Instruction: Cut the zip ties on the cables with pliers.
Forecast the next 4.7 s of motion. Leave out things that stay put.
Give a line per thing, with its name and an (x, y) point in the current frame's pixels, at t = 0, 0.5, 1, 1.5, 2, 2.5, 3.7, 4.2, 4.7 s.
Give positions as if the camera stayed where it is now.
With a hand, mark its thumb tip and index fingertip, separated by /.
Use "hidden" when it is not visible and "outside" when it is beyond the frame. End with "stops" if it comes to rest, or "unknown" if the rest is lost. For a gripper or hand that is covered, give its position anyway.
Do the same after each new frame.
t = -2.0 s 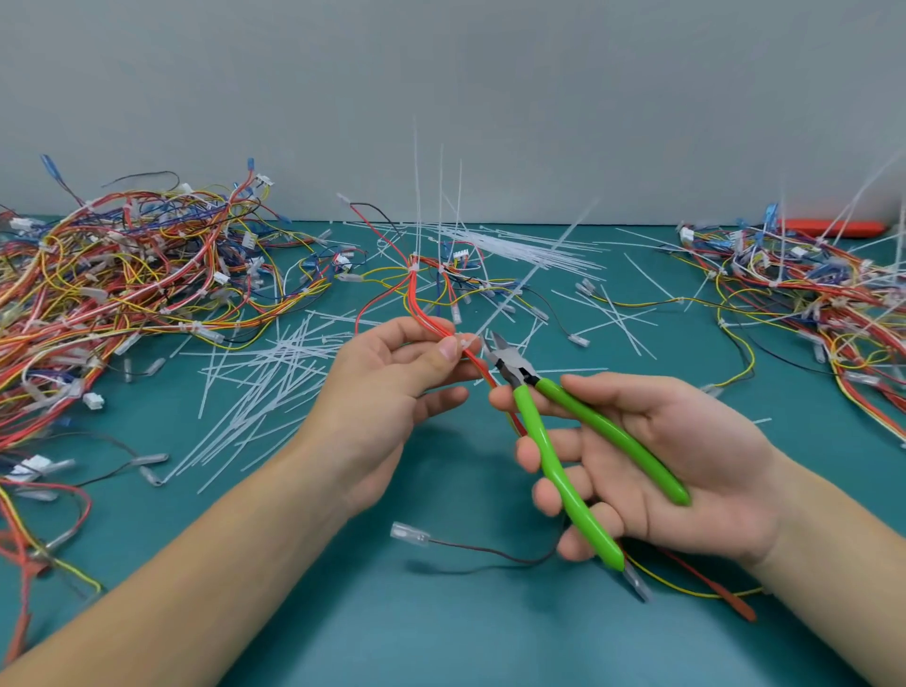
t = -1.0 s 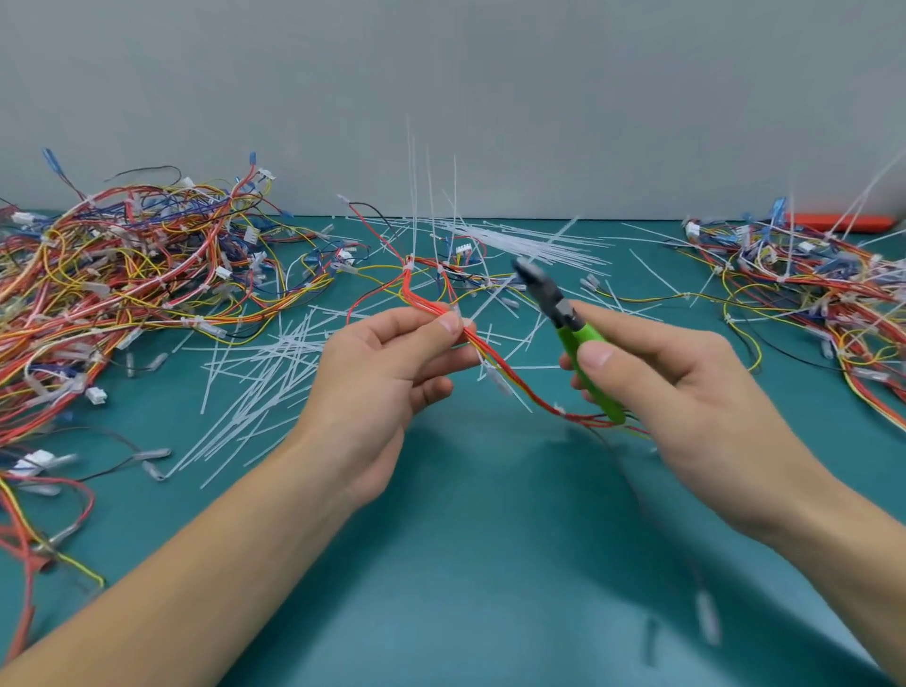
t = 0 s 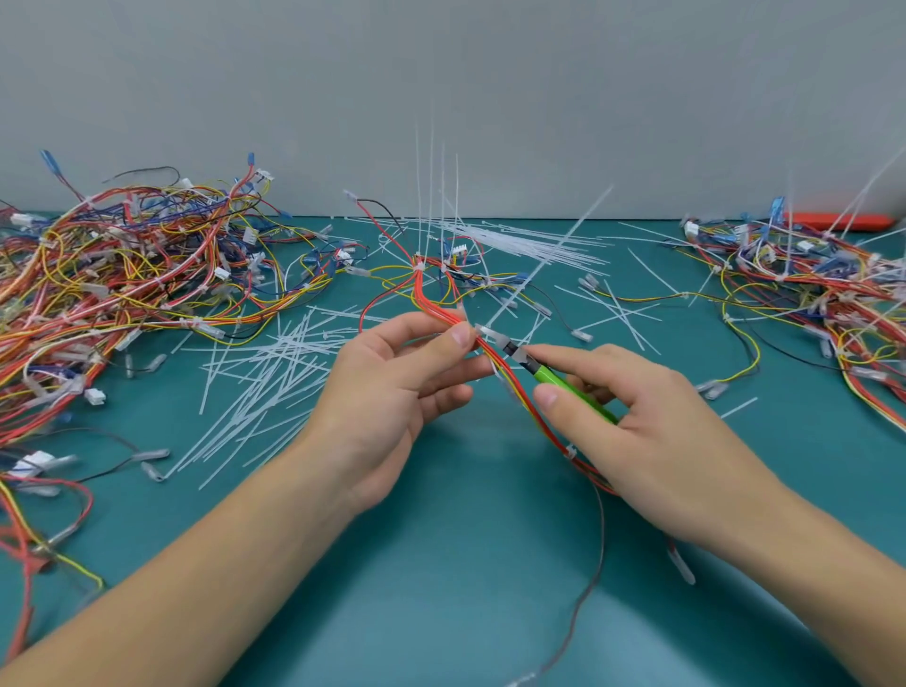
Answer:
green-handled cutting pliers: (545, 374) (540, 378) (550, 373) (538, 391) (550, 374) (537, 390) (546, 378) stops
left hand: (471, 331)/(471, 324) (476, 337)/(477, 335) (478, 337)/(482, 332) (480, 345)/(482, 334) (479, 340)/(482, 331) (476, 346)/(481, 333) (453, 319)/(455, 325) (469, 339)/(462, 316) (466, 341)/(455, 316)
right hand: (542, 394)/(511, 363) (548, 382)/(499, 370) (552, 387)/(523, 340) (546, 383)/(543, 432) (554, 386)/(524, 338) (547, 380)/(541, 434) (544, 393)/(515, 357) (552, 388)/(534, 382) (548, 388)/(521, 364)

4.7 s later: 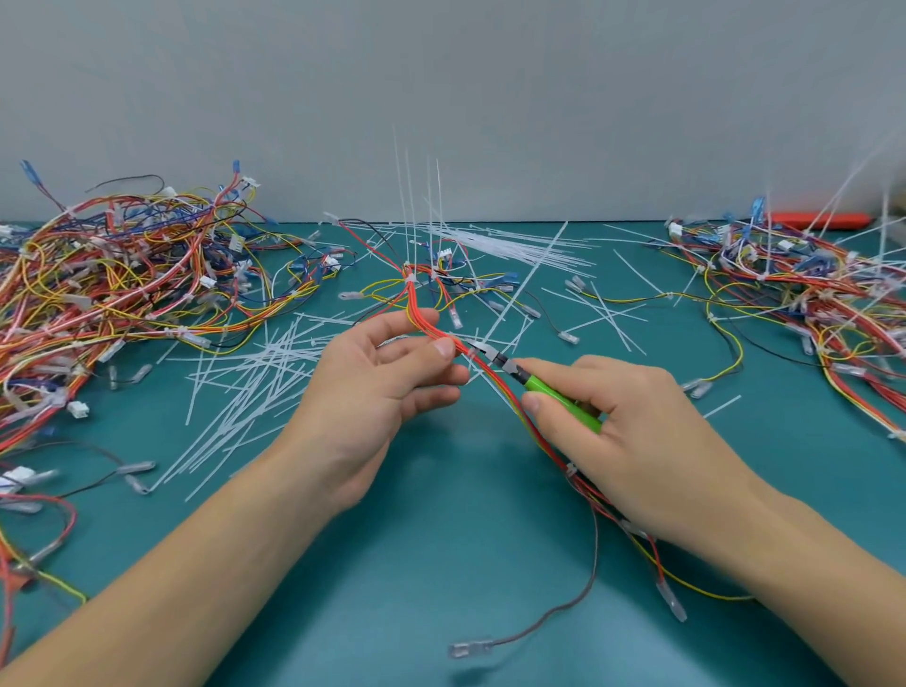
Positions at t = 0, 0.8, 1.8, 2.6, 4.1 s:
green-handled cutting pliers: (534, 382) (530, 392) (532, 392) (532, 389) (544, 362)
red and yellow cable harness with zip ties: (466, 353) (473, 372) (476, 371) (484, 375) (494, 361)
left hand: (452, 346)/(442, 321) (466, 370)/(444, 320) (469, 365)/(444, 321) (475, 368)/(451, 322) (469, 353)/(460, 313)
right hand: (534, 391)/(508, 367) (531, 400)/(513, 380) (533, 395)/(537, 431) (534, 408)/(515, 391) (550, 383)/(537, 327)

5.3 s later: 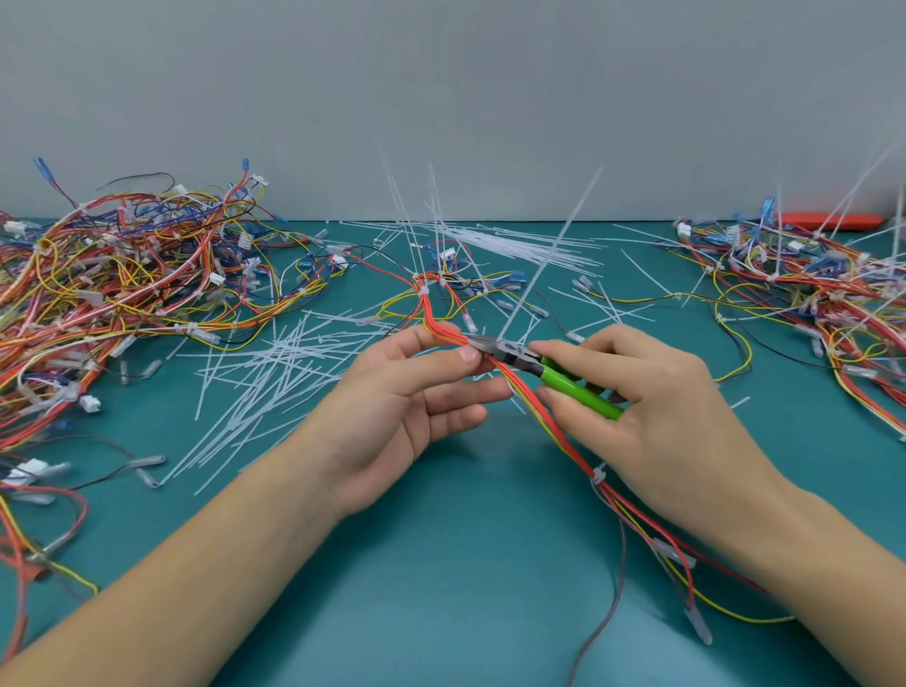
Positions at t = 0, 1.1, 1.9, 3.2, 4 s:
red and yellow cable harness with zip ties: (497, 364) (487, 379) (490, 373) stops
left hand: (478, 358)/(478, 332) (480, 368)/(503, 350) (481, 368)/(501, 349) (480, 366)/(496, 347) (478, 364)/(495, 342)
right hand: (541, 390)/(530, 344) (541, 389)/(523, 325) (543, 388)/(528, 343) (545, 390)/(527, 354) (547, 382)/(535, 342)

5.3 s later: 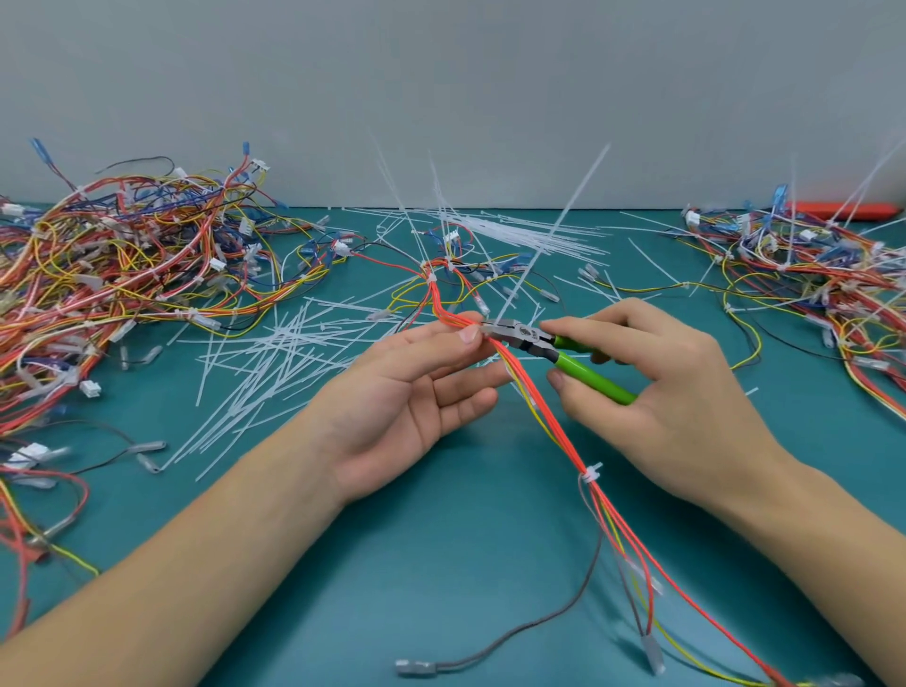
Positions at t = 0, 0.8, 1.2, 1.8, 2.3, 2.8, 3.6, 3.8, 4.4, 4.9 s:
red and yellow cable harness with zip ties: (498, 348) (489, 338) (487, 339) (491, 343) (506, 362) stops
left hand: (477, 335)/(493, 324) (479, 338)/(479, 325) (476, 340)/(467, 320) (480, 345)/(473, 328) (484, 357)/(487, 335) (484, 358)/(489, 339) (485, 358)/(487, 347) (488, 361)/(488, 349) (499, 362)/(501, 342) (491, 362)/(507, 341)
right hand: (555, 379)/(545, 326) (547, 386)/(543, 368) (546, 384)/(538, 359) (547, 387)/(541, 364) (538, 381)/(524, 353) (546, 371)/(532, 346) (541, 370)/(526, 355) (540, 369)/(529, 352) (544, 371)/(542, 326) (549, 375)/(544, 318)

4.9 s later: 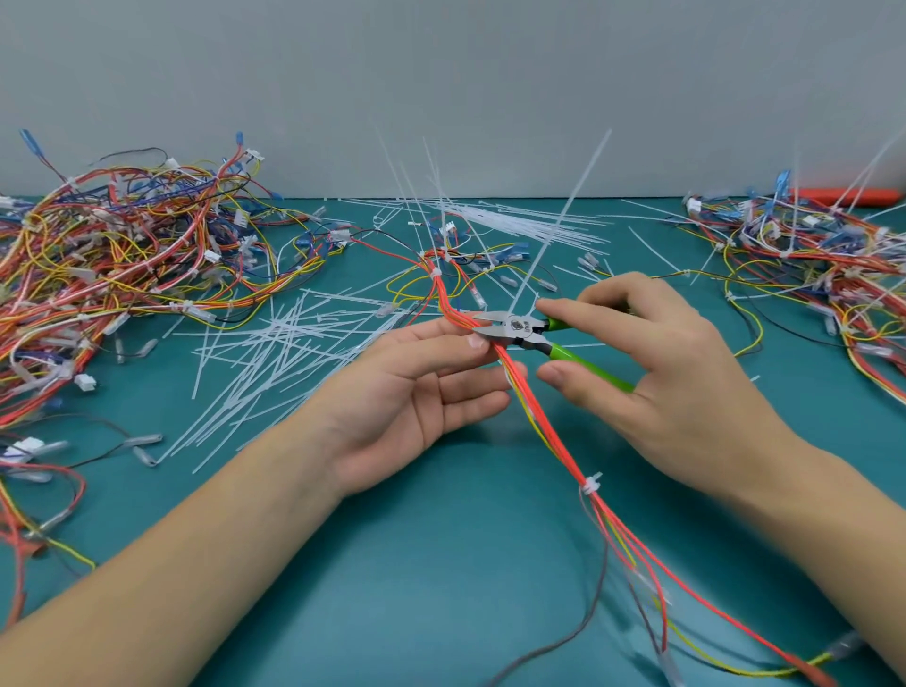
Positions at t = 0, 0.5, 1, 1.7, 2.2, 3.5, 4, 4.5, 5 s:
right hand: (548, 364)/(543, 306) (553, 373)/(541, 309) (554, 375)/(538, 325) (553, 370)/(540, 323) (551, 371)/(541, 319) (551, 372)/(540, 322) (553, 372)/(540, 325) (547, 370)/(525, 342) (546, 365)/(525, 350)

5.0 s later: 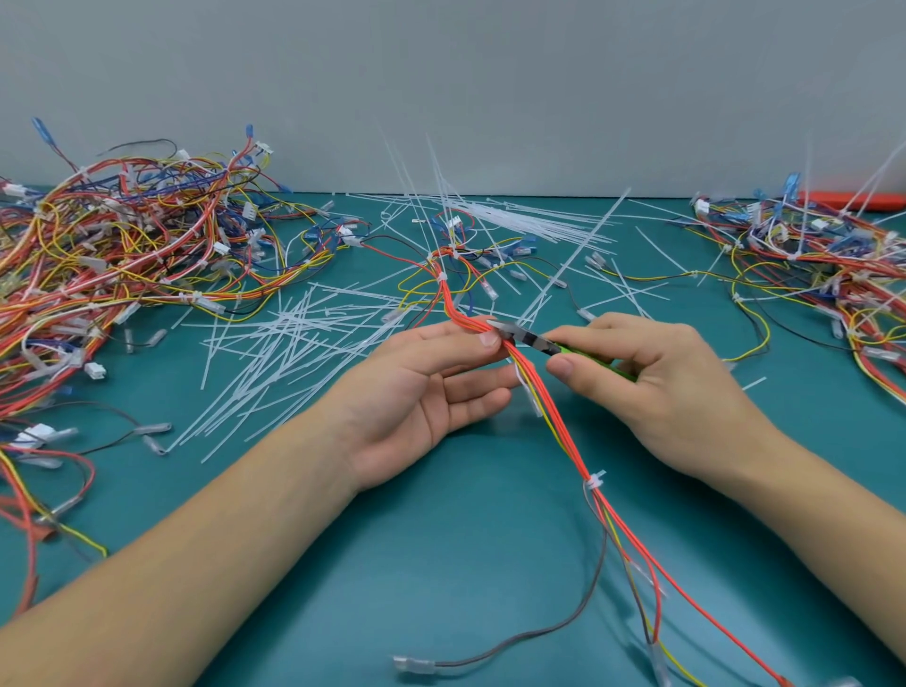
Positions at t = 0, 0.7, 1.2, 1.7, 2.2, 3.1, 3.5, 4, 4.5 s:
green-handled cutting pliers: (563, 351) (559, 348) (559, 350) (568, 345) (583, 336) (570, 348) stops
right hand: (555, 362)/(534, 347) (565, 357)/(534, 351) (557, 362)/(536, 353) (563, 362)/(548, 335) (573, 352)/(565, 341) (564, 362)/(554, 344) (561, 362)/(554, 334) (560, 362)/(553, 324) (557, 364)/(550, 324)

